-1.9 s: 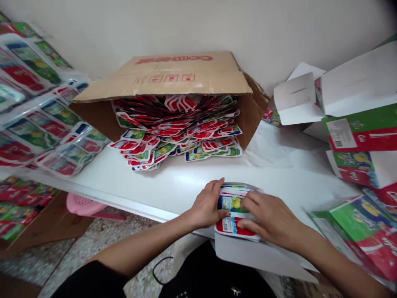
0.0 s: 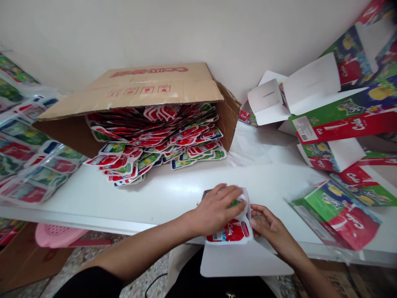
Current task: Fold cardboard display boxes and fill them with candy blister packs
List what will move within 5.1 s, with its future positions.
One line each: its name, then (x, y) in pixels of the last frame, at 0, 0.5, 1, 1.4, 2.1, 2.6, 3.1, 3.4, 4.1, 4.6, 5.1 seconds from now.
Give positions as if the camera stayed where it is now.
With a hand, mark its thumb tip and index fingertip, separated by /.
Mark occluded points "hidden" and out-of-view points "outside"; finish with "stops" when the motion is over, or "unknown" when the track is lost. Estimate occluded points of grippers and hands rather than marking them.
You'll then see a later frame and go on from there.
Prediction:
Sprite and Cola cardboard display box: (230, 230) (229, 228) (229, 231) (228, 229) (229, 228) (227, 227) (231, 226) (230, 227) (228, 214) (226, 221) (221, 220)
left hand: (237, 213)/(247, 201) (239, 215)/(249, 209) (222, 200)/(227, 186) (213, 223)/(205, 197) (214, 224)/(211, 199) (212, 223)/(216, 204) (213, 223)/(216, 203) (211, 226)/(218, 220) (213, 228)/(206, 204) (209, 203)/(207, 194) (205, 201)/(207, 198)
right hand: (252, 219)/(249, 207) (246, 221)/(248, 209) (247, 224)/(245, 215) (246, 226)/(244, 218) (244, 226)/(220, 213) (240, 230)/(212, 214) (249, 210)/(251, 199) (249, 218)/(244, 216) (246, 220)/(253, 197) (247, 223)/(243, 205) (224, 209)/(218, 190)

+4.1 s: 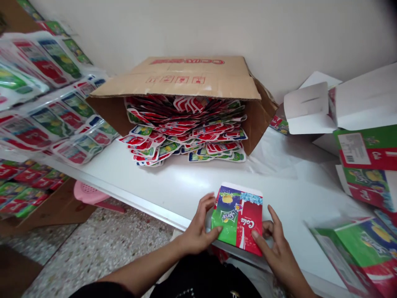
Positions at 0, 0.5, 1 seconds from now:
Sprite and Cola cardboard display box: (238, 219) (234, 225) (230, 223)
left hand: (221, 229)/(218, 203) (220, 203)/(219, 193) (217, 200)/(219, 197)
right hand: (257, 231)/(268, 209) (257, 234)/(255, 214) (235, 213)/(232, 193)

